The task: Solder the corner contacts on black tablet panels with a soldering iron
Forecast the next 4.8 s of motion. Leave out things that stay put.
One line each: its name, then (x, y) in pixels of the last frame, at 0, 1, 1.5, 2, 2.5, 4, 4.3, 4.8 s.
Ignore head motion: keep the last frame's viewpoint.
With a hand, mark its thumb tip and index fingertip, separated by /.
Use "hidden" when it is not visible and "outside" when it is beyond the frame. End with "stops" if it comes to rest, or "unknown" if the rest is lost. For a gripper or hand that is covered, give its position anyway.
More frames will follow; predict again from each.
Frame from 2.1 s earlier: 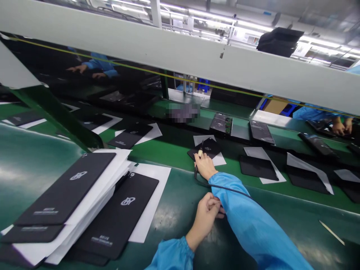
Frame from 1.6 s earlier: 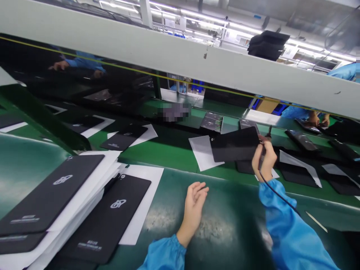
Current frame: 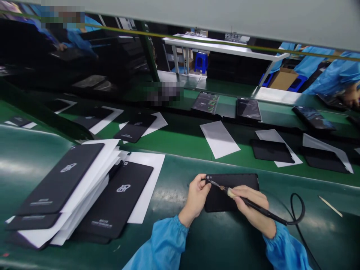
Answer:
soldering iron: (239, 197) (241, 189) (241, 189) (243, 191) (239, 190) (240, 201) (245, 172) (244, 135)
black tablet panel: (231, 192) (232, 192) (232, 193) (233, 193) (232, 193) (233, 192) (230, 193) (237, 146)
right hand: (236, 197)/(230, 195) (236, 191)/(229, 189) (236, 190)/(230, 188) (238, 189)/(233, 188) (233, 191)/(228, 189) (237, 200)/(234, 196) (238, 180)/(231, 174) (233, 137)/(233, 133)

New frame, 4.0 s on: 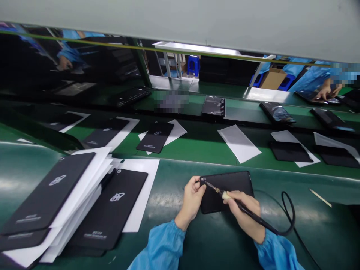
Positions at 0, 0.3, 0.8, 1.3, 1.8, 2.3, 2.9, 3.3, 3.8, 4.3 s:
soldering iron: (234, 200) (239, 172) (236, 135) (169, 144) (177, 139) (249, 148) (285, 185) (252, 191) (238, 200) (237, 199)
black tablet panel: (227, 192) (224, 193) (228, 147) (243, 149) stops
black tablet panel: (155, 137) (155, 137) (155, 137) (156, 140) (162, 131) (208, 149) (233, 194) (228, 193) stops
left hand: (210, 185)/(205, 182) (209, 185)/(205, 181) (207, 183)/(209, 184) (205, 185)/(204, 180) (203, 186)/(205, 184) (184, 175)/(182, 168) (210, 185)/(206, 179) (212, 187)/(207, 184) stops
right hand: (232, 200)/(228, 196) (232, 180)/(225, 175) (226, 138)/(226, 134) (164, 156)/(162, 145) (178, 143)/(169, 138) (243, 146)/(241, 136) (276, 188)/(272, 171) (249, 190)/(246, 184) (233, 203)/(228, 200) (232, 201)/(226, 197)

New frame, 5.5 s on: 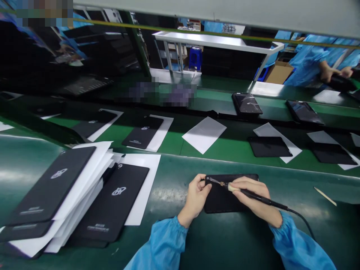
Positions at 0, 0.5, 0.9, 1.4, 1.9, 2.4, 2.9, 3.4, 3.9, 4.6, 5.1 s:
soldering iron: (240, 191) (243, 194) (240, 196) (237, 198) (236, 173) (225, 134) (169, 139) (171, 141) (179, 141) (182, 140) (247, 126)
black tablet panel: (231, 194) (231, 192) (231, 192) (231, 191) (230, 190) (225, 141) (238, 145) stops
black tablet panel: (143, 131) (143, 131) (143, 131) (143, 131) (143, 131) (143, 131) (143, 131) (143, 133) (149, 135) (153, 126) (206, 124)
left hand: (214, 185)/(209, 182) (214, 184)/(209, 181) (214, 184)/(209, 180) (214, 184)/(209, 181) (214, 183)/(209, 180) (219, 188)/(216, 186) (206, 186)/(206, 190) (209, 187)/(209, 191) (211, 187)/(211, 189) (208, 184)/(209, 187) (192, 174)/(189, 168)
right hand: (235, 193)/(230, 189) (237, 193)/(234, 192) (236, 193)/(231, 193) (233, 197)/(230, 196) (234, 178)/(225, 173) (220, 133)/(216, 130) (165, 152)/(162, 142) (169, 153)/(163, 142) (175, 155)/(171, 140) (183, 142)/(173, 137) (241, 121)/(241, 111)

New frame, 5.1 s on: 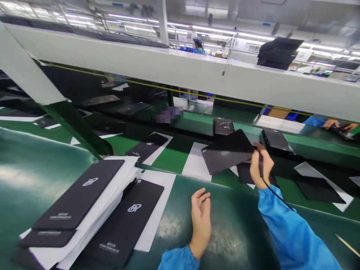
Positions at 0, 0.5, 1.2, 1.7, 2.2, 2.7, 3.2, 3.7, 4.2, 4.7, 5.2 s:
soldering iron: (261, 156) (313, 213) (269, 232) (256, 232) (256, 228) (260, 223) (258, 218) (257, 220) (263, 226) (259, 230) (257, 231)
black tablet panel: (228, 151) (253, 212) (255, 220) stops
left hand: (207, 198)/(203, 191) (226, 206)/(219, 195) (231, 212)/(223, 208) stops
right hand: (256, 151)/(255, 143) (296, 212)/(294, 198) (264, 231)/(259, 225) (251, 236)/(246, 229) (251, 229)/(246, 225) (256, 223)/(251, 220) (251, 217)/(246, 214) (253, 220)/(248, 219) (256, 223)/(252, 223) (255, 225)/(249, 223) (254, 226)/(247, 225)

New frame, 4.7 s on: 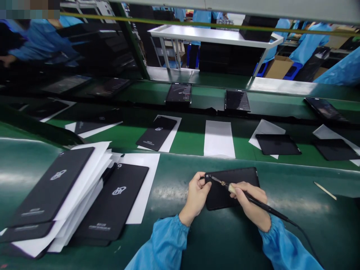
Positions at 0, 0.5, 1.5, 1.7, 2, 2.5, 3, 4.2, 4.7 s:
soldering iron: (240, 193) (238, 195) (246, 141) (235, 132) (190, 139) (179, 140) (181, 142) (206, 129) (259, 159)
black tablet panel: (232, 188) (233, 189) (236, 156) (225, 137) (228, 134) stops
black tablet panel: (156, 133) (156, 133) (156, 133) (156, 133) (156, 133) (165, 134) (167, 134) (182, 118) (208, 175)
left hand: (214, 182)/(208, 179) (214, 182)/(209, 179) (214, 180)/(211, 176) (217, 183)/(212, 180) (212, 184)/(211, 184) (208, 184)/(210, 185) (208, 181)/(208, 182) (208, 180)/(208, 180) (194, 170)/(194, 165)
right hand: (237, 189)/(231, 189) (235, 191)/(229, 191) (242, 142)/(237, 142) (230, 131)/(224, 126) (186, 146)/(182, 143) (175, 152)/(172, 141) (178, 151)/(175, 141) (205, 131)/(197, 123) (253, 157)/(251, 148)

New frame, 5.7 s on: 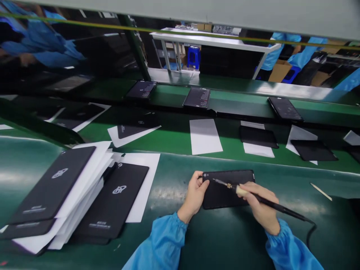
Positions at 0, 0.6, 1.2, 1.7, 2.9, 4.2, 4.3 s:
soldering iron: (246, 193) (234, 192) (237, 188) (235, 182) (240, 189) (247, 170) (234, 167)
right hand: (244, 191)/(240, 188) (231, 193)/(226, 192) (232, 190)/(228, 188) (229, 184)/(225, 182) (235, 189)/(232, 184) (238, 177)/(231, 171) (231, 172)/(225, 170)

